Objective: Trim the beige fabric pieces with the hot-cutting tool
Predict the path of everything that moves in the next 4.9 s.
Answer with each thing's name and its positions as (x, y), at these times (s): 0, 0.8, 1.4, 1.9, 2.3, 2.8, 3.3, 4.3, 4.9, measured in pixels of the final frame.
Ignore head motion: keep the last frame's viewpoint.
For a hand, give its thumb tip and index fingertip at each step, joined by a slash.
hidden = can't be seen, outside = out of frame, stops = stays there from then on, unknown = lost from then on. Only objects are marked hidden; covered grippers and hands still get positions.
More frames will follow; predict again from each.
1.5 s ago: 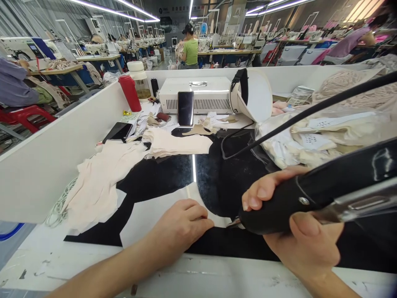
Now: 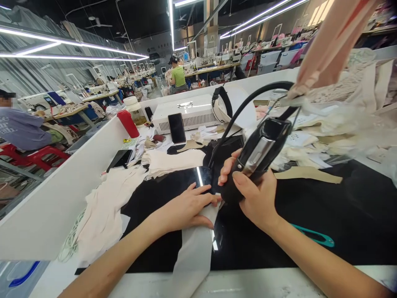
black hot-cutting tool: (256, 157) (232, 163) (256, 159) (246, 161) (245, 160) (240, 161) (235, 162) (241, 161) (242, 160)
curved beige fabric piece: (197, 244) (195, 249) (194, 245) (192, 247) stops
left hand: (215, 231)/(217, 210) (211, 230)/(218, 207) (211, 232)/(207, 216) (208, 235)/(204, 215) (207, 234)/(201, 216) (206, 233)/(199, 216) (207, 235)/(205, 216) (208, 228)/(210, 214) (210, 228)/(209, 215)
right hand: (226, 169)/(235, 158) (205, 178)/(210, 167) (226, 172)/(232, 160) (224, 174)/(221, 163) (224, 175)/(221, 167) (214, 175)/(221, 171) (205, 176)/(219, 172) (212, 175)/(220, 169) (214, 173)/(219, 165)

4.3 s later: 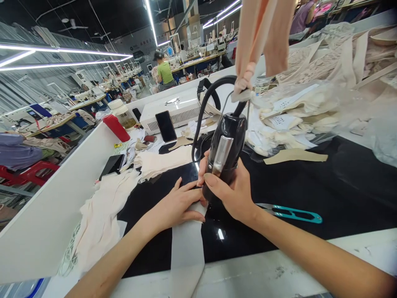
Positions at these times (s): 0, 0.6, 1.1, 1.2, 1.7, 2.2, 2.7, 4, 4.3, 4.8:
black hot-cutting tool: (224, 154) (225, 152) (222, 158) (221, 159) (218, 163) (217, 148) (225, 159) (198, 142) (198, 143) (203, 146)
curved beige fabric piece: (187, 245) (189, 245) (189, 247) (189, 247) (189, 249) (189, 253) (182, 226) (191, 231) stops
left hand: (206, 222)/(207, 209) (207, 222)/(205, 209) (205, 225)/(207, 208) (204, 227)/(207, 208) (204, 230)/(210, 203) (192, 225)/(199, 227) (181, 209)/(194, 206) (191, 206)/(199, 203) stops
right hand: (196, 172)/(206, 164) (198, 169)/(205, 160) (194, 177)/(203, 166) (193, 177)/(201, 167) (190, 183)/(196, 171) (185, 178)/(204, 158) (195, 187)/(204, 164) (179, 157)/(192, 144) (178, 158)/(191, 144) (184, 159)/(195, 146)

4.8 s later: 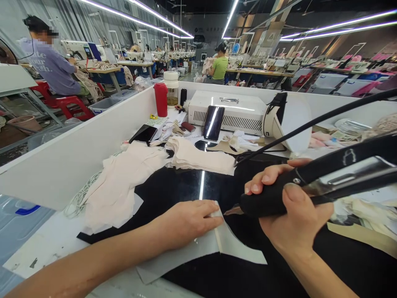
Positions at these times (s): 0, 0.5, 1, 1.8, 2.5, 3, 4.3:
black hot-cutting tool: (326, 180) (326, 179) (359, 194) (373, 208) outside hidden outside
curved beige fabric piece: (201, 243) (200, 243) (200, 243) (199, 243) (193, 228) (190, 225) (187, 227)
left hand: (211, 220)/(220, 221) (210, 220)/(216, 222) (209, 224)/(222, 232) (211, 229)/(218, 237) (213, 235)/(233, 243) (212, 239)/(229, 252) (211, 240)/(230, 250)
right hand: (278, 180)/(286, 167) (276, 182)/(285, 170) (297, 194)/(306, 179) (302, 206)/(308, 188) (381, 266)/(374, 230) (388, 278)/(378, 236) (314, 218)/(314, 196)

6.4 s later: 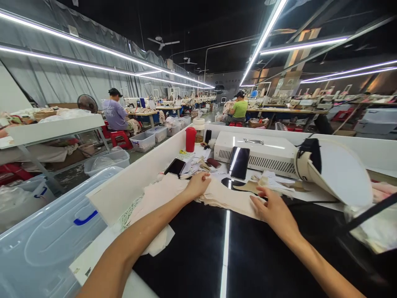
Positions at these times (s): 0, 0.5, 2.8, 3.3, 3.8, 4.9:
curved beige fabric piece: hidden (161, 206) (216, 270) (222, 245) (228, 253) (224, 255)
left hand: (215, 180)/(210, 175) (168, 185)/(164, 180) (238, 240)/(222, 242) (255, 273)/(242, 264) outside/(237, 277) outside

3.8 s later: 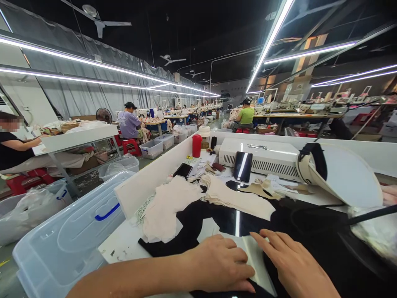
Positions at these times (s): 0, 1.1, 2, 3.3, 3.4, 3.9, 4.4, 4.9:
black hot-cutting tool: hidden outside (377, 266) (379, 270) (377, 269) (374, 266) (374, 266) (376, 264)
left hand: outside/(241, 270) outside/(252, 297) (264, 294)/outside (257, 283)/(265, 297) (253, 283)/(267, 297) (252, 286)/outside (255, 287)/outside (257, 289)/(265, 297)
right hand: (286, 253)/(252, 235) outside (306, 251)/(330, 234) (306, 255)/(331, 240) (307, 255)/(330, 238) (307, 257)/(331, 241) (308, 256)/(332, 242) (312, 248)/(338, 237)

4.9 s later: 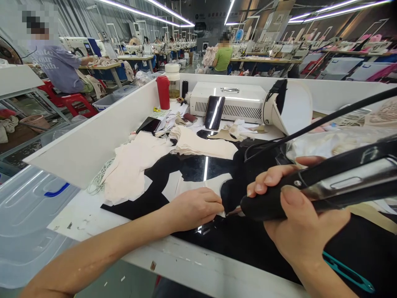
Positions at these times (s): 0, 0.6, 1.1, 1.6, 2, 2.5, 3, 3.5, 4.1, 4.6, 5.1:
black hot-cutting tool: (332, 180) (333, 180) (333, 179) (334, 179) (323, 178) (344, 193) (364, 169) (358, 166) (337, 166) (342, 164) (344, 166)
curved beige fabric piece: (197, 190) (196, 189) (195, 189) (195, 189) (195, 189) (197, 194) (196, 208) (190, 210) stops
left hand: (217, 211)/(222, 214) (215, 210)/(221, 215) (215, 210)/(220, 215) (215, 210)/(221, 214) (215, 210)/(221, 215) (217, 221)/(221, 224) (219, 222)/(219, 232) (230, 205)/(231, 217) (239, 201)/(236, 210) (238, 203)/(232, 212) (240, 204)/(236, 211)
right hand: (276, 180)/(296, 163) (269, 185)/(289, 167) (273, 179)/(292, 164) (271, 180)/(288, 165) (264, 178)/(284, 165) (276, 199)/(298, 173) (297, 167)/(322, 153) (282, 163)/(311, 156) (277, 166)/(301, 169) (280, 164)/(302, 167) (281, 166)/(302, 170)

